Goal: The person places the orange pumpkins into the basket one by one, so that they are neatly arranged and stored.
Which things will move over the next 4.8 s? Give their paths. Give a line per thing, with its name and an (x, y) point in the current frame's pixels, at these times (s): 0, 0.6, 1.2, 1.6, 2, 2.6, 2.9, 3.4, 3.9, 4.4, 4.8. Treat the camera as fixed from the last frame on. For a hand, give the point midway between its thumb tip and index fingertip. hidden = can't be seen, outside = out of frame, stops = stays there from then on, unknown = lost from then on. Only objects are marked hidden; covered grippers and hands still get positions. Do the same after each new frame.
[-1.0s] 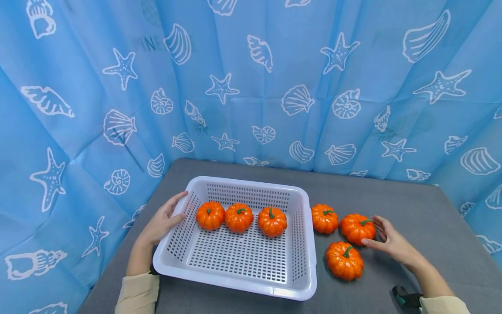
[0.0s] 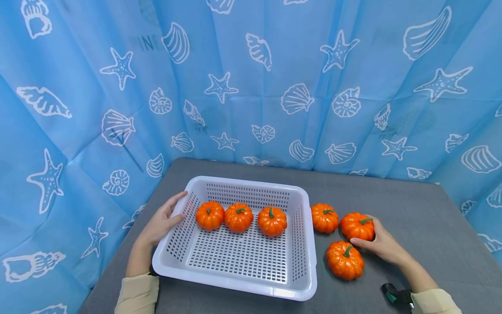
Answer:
orange pumpkin: (357, 228) (360, 226) (363, 211) (354, 193) (328, 176) (264, 175) (241, 184) (213, 212) (201, 238) (200, 248) (200, 250)
right hand: (363, 227) (366, 225) (369, 209) (358, 190) (331, 174) (267, 174) (244, 183) (217, 210) (205, 236) (203, 248) (203, 249)

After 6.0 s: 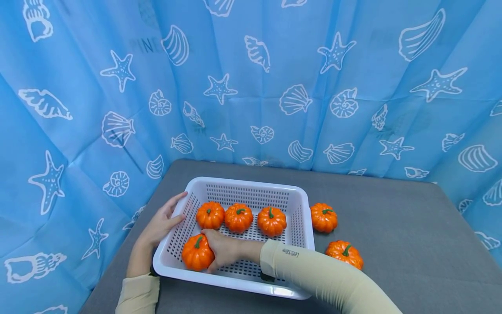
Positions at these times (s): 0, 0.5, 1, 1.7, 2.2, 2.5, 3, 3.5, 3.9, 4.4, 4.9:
right hand: (207, 252) (202, 248) (209, 228) (289, 179) (341, 194) (342, 210) (333, 217) (330, 216) stops

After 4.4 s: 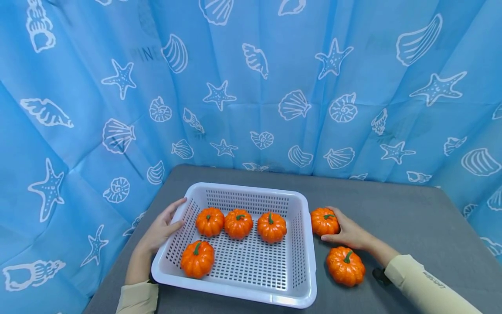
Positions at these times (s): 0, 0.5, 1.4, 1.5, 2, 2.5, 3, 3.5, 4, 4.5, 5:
orange pumpkin: (324, 222) (326, 221) (336, 199) (335, 196) (320, 180) (296, 175) (268, 175) (245, 186) (231, 200) (226, 227) (228, 249)
right hand: (328, 221) (330, 220) (339, 198) (338, 194) (322, 179) (299, 173) (270, 174) (247, 185) (233, 202) (229, 228) (232, 248)

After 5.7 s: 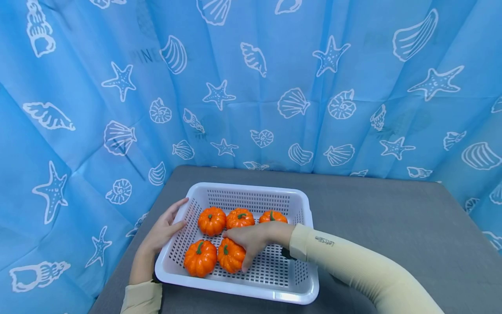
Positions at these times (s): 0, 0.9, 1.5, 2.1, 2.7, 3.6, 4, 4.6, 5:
right hand: (235, 253) (235, 259) (239, 256) (240, 252) (255, 230) (344, 237) (355, 252) (349, 258) (349, 257)

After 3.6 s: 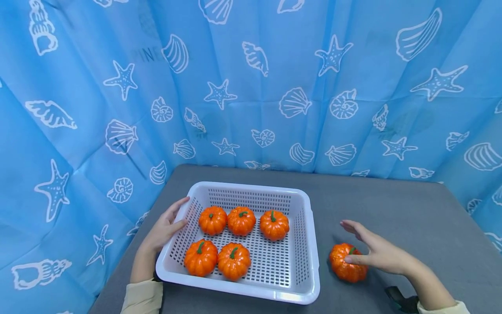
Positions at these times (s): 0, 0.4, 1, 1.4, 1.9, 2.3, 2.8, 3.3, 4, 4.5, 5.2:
orange pumpkin: (348, 263) (348, 263) (348, 262) (348, 261) (349, 248) (347, 226) (324, 214) (294, 227) (273, 249) (270, 260) (268, 265)
right hand: (346, 237) (356, 253) (350, 258) (350, 257) (351, 244) (349, 225) (326, 214) (295, 228) (275, 251) (272, 261) (271, 264)

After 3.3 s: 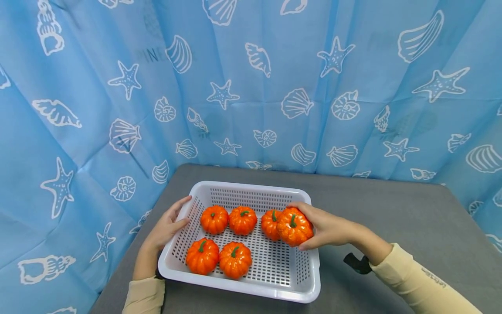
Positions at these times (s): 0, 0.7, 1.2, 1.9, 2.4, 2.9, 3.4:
orange pumpkin: (295, 227) (274, 248) (271, 260) stops
right hand: (296, 227) (276, 250) (273, 260) (272, 264) (274, 261) (274, 256) (280, 245)

